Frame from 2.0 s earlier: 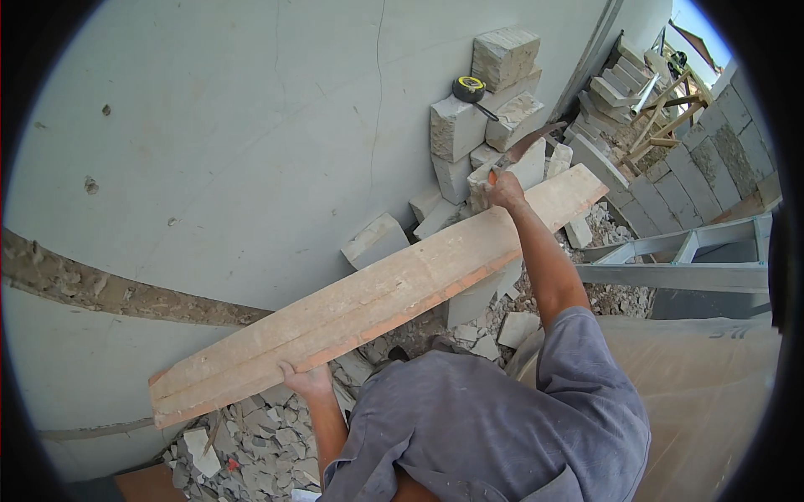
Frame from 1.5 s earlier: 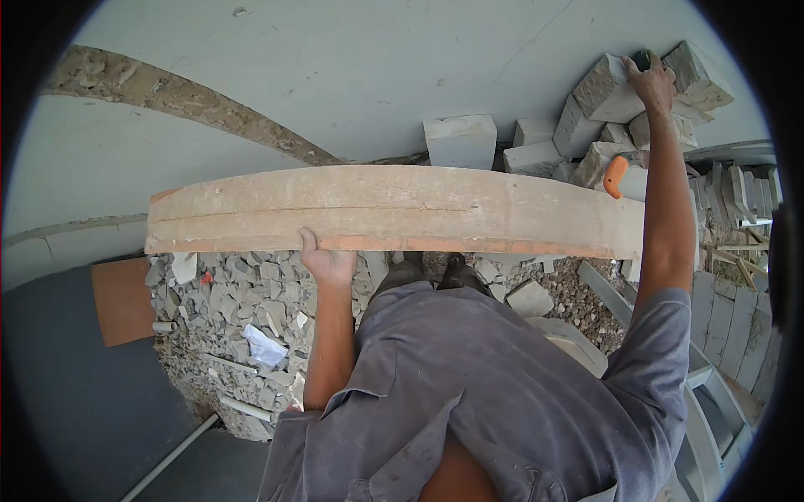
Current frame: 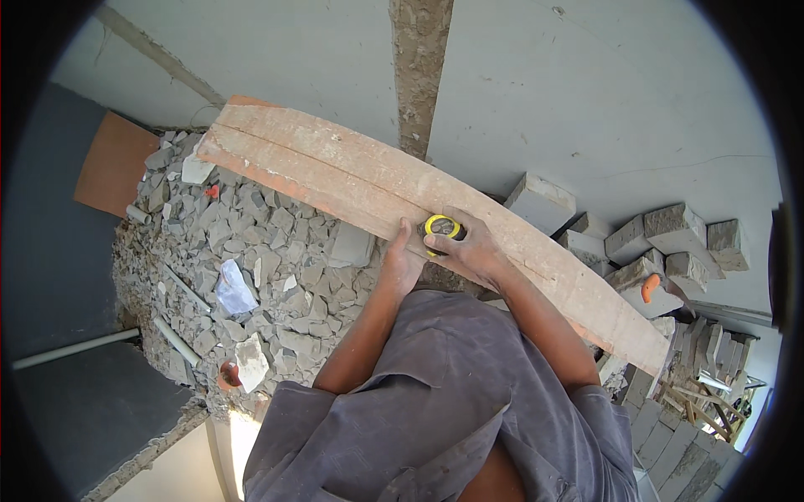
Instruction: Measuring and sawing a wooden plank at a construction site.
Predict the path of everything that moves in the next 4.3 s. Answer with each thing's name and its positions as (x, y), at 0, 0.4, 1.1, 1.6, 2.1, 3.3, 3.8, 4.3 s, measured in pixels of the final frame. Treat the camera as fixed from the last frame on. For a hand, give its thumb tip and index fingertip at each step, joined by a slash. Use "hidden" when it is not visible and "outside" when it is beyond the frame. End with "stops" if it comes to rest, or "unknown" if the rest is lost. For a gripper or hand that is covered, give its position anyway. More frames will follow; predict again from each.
long wooden plank: (459, 211) (500, 250) (533, 273) (537, 274) (533, 280) (457, 228) (454, 229) (466, 231)
yellow and black tape measure: (441, 230) (436, 232) (437, 213) (390, 209) (562, 282) (456, 193) (443, 198) (534, 267)
left hand: (404, 220)/(423, 212) (375, 218)/(395, 211) (380, 219)/(355, 199) (371, 208)/(371, 206) (384, 208)/(375, 221) (399, 214)/(397, 211) (404, 210)/(405, 202) (383, 199)/(383, 190)
right hand: (438, 230)/(440, 214) (423, 247)/(430, 224) (426, 218)/(425, 204) (385, 229)/(382, 203) (550, 278)/(553, 271) (431, 179)/(435, 183) (420, 186)/(428, 184) (517, 251)/(528, 252)

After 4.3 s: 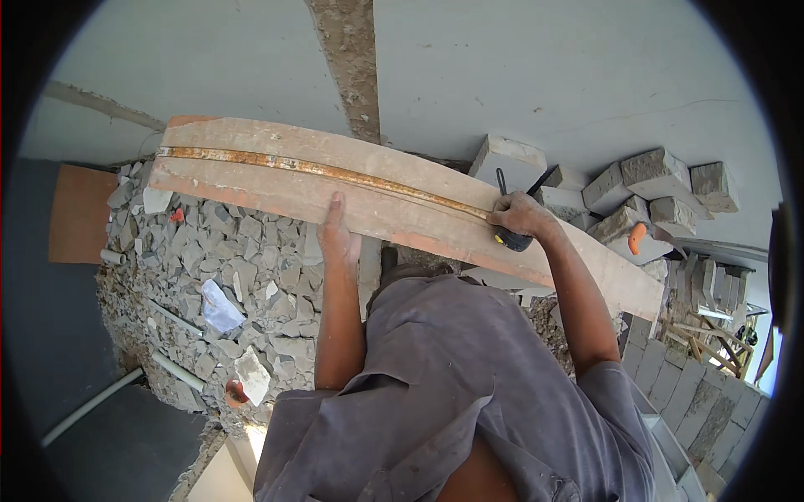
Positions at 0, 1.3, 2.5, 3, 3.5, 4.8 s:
long wooden plank: (433, 211) (463, 241) (481, 257) stops
yellow and black tape measure: (513, 236) (551, 262) (553, 291) stops
left hand: (340, 195)/(340, 184) (324, 220)/(335, 213) (502, 254)/(481, 225) (504, 256)/(482, 226) stops
right hand: (491, 222)/(503, 221) (541, 254)/(549, 245) (570, 263)/(587, 243) unknown

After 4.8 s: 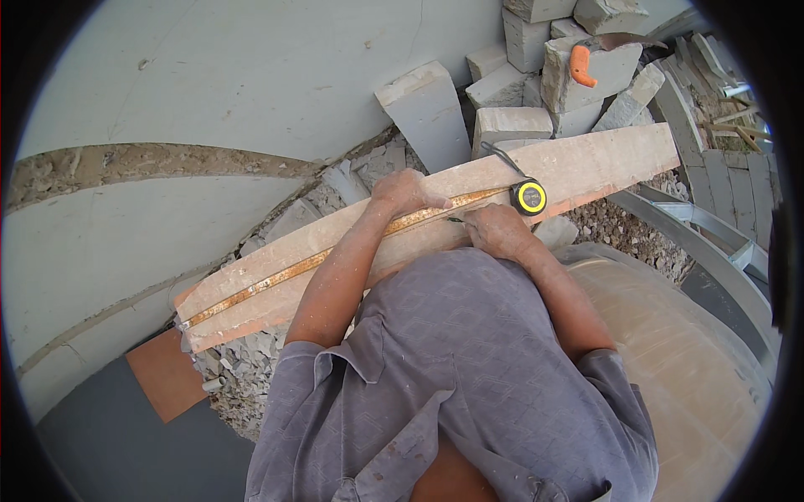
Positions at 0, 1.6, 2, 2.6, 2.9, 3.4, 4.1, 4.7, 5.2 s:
long wooden plank: (427, 223) (448, 215) (446, 214) (466, 217) (452, 224) (439, 222) (445, 209) (450, 205) (440, 210)
yellow and black tape measure: (529, 197) (529, 197) (529, 197) (485, 202) (476, 209) (495, 202) (676, 157) (726, 125) outside
left hand: (449, 214)/(416, 192) (449, 212)/(421, 193) (455, 211)/(429, 192) (439, 200)/(421, 197) (435, 204)/(415, 208) (421, 202)/(405, 208) (426, 186)/(417, 199) (426, 185)/(418, 193) (420, 194)/(411, 197)

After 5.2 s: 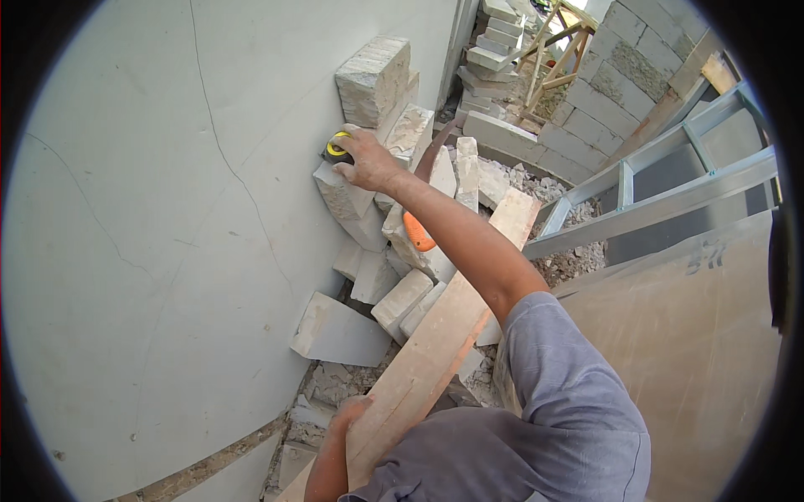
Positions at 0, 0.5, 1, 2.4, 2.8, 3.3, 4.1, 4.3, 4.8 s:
long wooden plank: (396, 395) (391, 388) (395, 395) (424, 392) (427, 394) (427, 398) (425, 417) stops
curved hand saw with orange handle: (422, 176) (430, 174) (524, 315) (448, 397) (454, 400) (452, 400) (447, 403) stops
yellow and black tape measure: (339, 148) (359, 129) hidden hidden hidden hidden hidden hidden hidden
left hand: (373, 397)/(368, 400) (369, 392)/(360, 396) (371, 392)/(365, 397) (404, 372)/(399, 386) (406, 373)/(402, 385) (407, 379)/(402, 390) (403, 401)/(397, 413) stops
right hand: (338, 174)/(337, 140) (420, 219)/(430, 190) (538, 390)/(543, 369) (486, 427)/(475, 400) (492, 426)/(477, 401) (496, 424)/(479, 402) (485, 416)/(469, 398) (483, 415)/(466, 399) (490, 418)/(471, 400)

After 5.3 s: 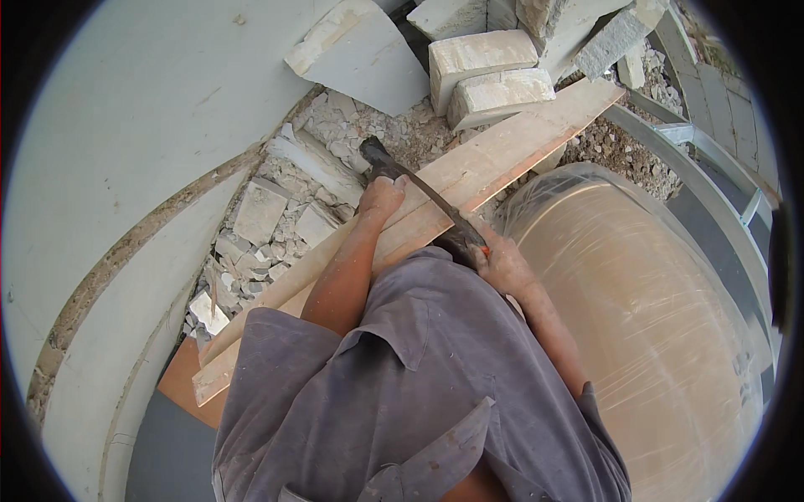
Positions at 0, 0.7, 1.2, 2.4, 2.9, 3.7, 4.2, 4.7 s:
curved hand saw with orange handle: (442, 205) (448, 215) (481, 241) (446, 217) (454, 224) (455, 206) (451, 214) (465, 221)
left hand: (407, 175)/(389, 185) (405, 174)/(390, 186) (396, 176)/(380, 186) (403, 177)/(388, 187) (410, 180)/(393, 192) (401, 162)/(386, 179) (406, 186)/(385, 192) (431, 241)/(406, 201)
right hand: (488, 254)/(480, 217) (494, 270)/(489, 231) (510, 288)/(505, 246) (509, 292)/(503, 250) (483, 272)/(482, 233) (492, 264)/(489, 225) (482, 254)/(478, 217) (482, 246)/(477, 207)

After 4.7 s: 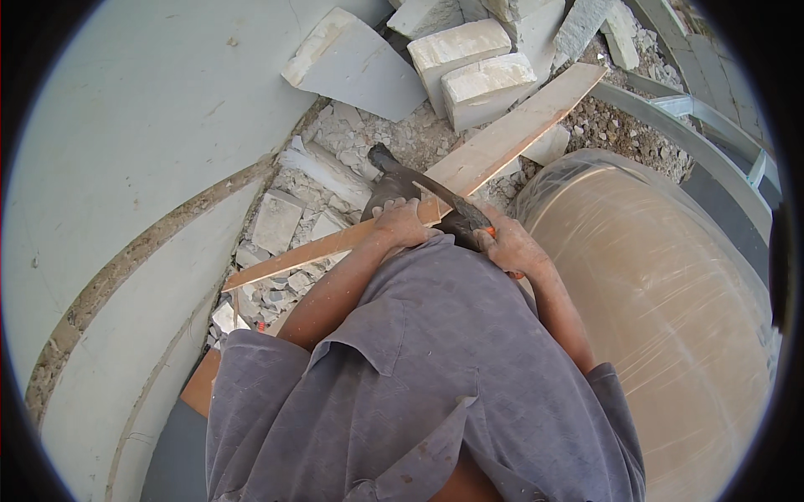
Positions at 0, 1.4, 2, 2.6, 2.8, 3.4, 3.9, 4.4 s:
long wooden plank: (425, 207) (421, 196) (425, 197) (416, 193) (420, 191) (429, 192) (409, 188) (428, 194)
curved hand saw with orange handle: (462, 210) (453, 196) (460, 204) (483, 232) (458, 204) (454, 184) (479, 226) (462, 200)
left hand: (436, 236)/(412, 200) (408, 219)/(397, 188) (411, 218)/(399, 188) (409, 215)/(396, 189) (412, 213)/(400, 186) (416, 212)/(404, 183) (409, 209)/(396, 183) (418, 216)/(405, 188)
right hand: (481, 234)/(474, 196) (486, 252)/(481, 212) (495, 262)/(491, 219) (510, 276)/(507, 233) (497, 249)/(492, 209) (485, 236)/(482, 198) (509, 271)/(507, 229) (500, 257)/(498, 214)

